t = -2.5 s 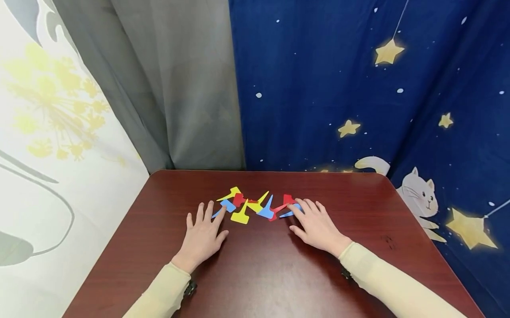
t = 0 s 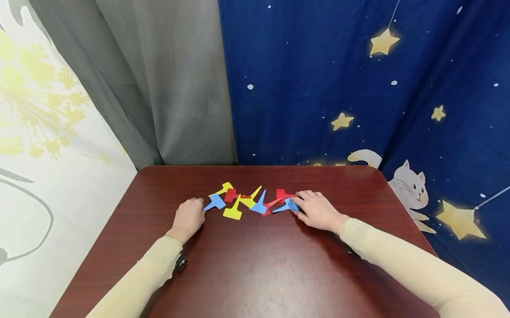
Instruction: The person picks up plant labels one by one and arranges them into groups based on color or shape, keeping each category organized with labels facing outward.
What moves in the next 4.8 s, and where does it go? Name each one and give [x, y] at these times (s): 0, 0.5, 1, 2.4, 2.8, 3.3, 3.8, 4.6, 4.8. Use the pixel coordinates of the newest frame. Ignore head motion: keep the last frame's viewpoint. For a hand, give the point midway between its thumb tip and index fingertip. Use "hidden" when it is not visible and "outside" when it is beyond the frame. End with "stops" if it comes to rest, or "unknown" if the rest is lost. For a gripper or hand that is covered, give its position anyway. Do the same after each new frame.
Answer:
blue T-shaped plant label: [215, 202] [196, 205] [186, 211] [170, 224] stops
blue T-shaped plant label: [289, 206] [289, 206] [289, 206] [289, 206] [289, 206] [289, 206] [277, 207] stops
left hand: [197, 212] [181, 214] [170, 221] [156, 240] [157, 241] [157, 232] [160, 228] stops
right hand: [289, 207] [288, 206] [286, 207] [284, 207] [285, 205] [279, 207] [271, 211] stops

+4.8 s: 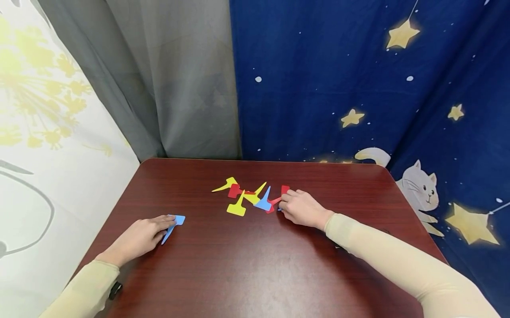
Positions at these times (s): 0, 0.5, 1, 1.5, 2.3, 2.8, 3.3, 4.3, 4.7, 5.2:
blue T-shaped plant label: [280, 209] hidden hidden hidden [244, 207] [232, 222] [222, 224] [218, 218] [216, 218] [211, 217]
right hand: [278, 211] [280, 208] [278, 200] [268, 198] [247, 205] [232, 218] [221, 221] [216, 217] [212, 217] [209, 218]

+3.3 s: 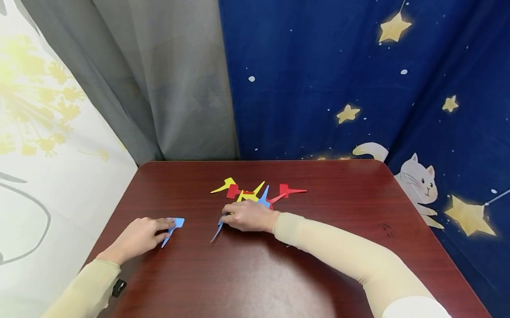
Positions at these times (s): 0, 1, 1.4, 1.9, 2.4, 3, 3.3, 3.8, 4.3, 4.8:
blue T-shaped plant label: [220, 225] [217, 219] [214, 219] [210, 218] [203, 222] [194, 225] stops
right hand: [219, 222] [214, 218] [211, 219] [207, 219] [201, 223] [191, 226] [190, 227] [189, 228] [189, 228] [197, 222]

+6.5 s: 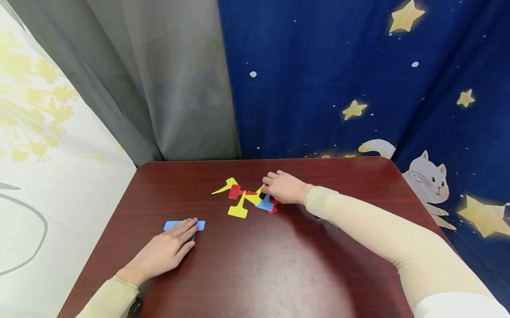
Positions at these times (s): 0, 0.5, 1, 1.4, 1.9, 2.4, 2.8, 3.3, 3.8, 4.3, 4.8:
blue T-shaped plant label: [266, 204] [265, 204] [265, 203] [263, 199] [252, 205] [248, 205] [238, 211] [227, 217] [217, 223] [213, 226] [212, 226]
right hand: [264, 195] [267, 192] [268, 191] [269, 190] [262, 197] [251, 200] [240, 210] [226, 222] [216, 232] [212, 236] [211, 237]

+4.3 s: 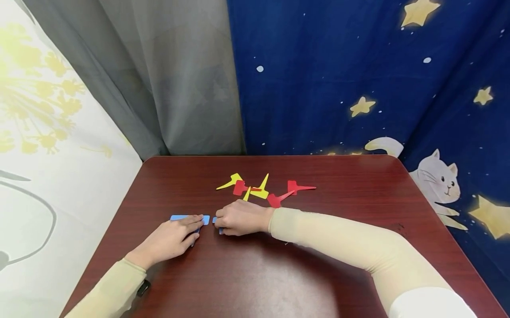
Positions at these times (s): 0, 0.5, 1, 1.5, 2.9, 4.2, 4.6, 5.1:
left hand: [196, 228] [197, 228] [197, 228] [198, 227] [198, 227] [198, 227] [211, 231] unknown
right hand: [216, 232] [215, 234] [216, 232] [215, 224] [223, 209] [250, 190] stops

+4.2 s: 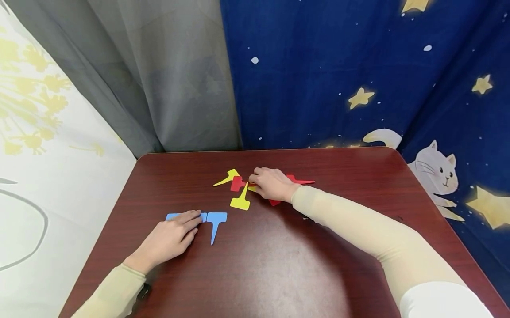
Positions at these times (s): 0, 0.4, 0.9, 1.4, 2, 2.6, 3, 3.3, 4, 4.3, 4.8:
red T-shaped plant label: [238, 184] [238, 184] [238, 184] [239, 180] [244, 173] [245, 181] [240, 194] [236, 205] [237, 215] [237, 216] [234, 219]
left hand: [195, 226] [208, 230] unknown
right hand: [247, 187] [245, 188] [245, 189] [247, 180] [247, 172] [245, 182] [241, 194] [236, 211] [234, 233] [231, 237] [231, 224]

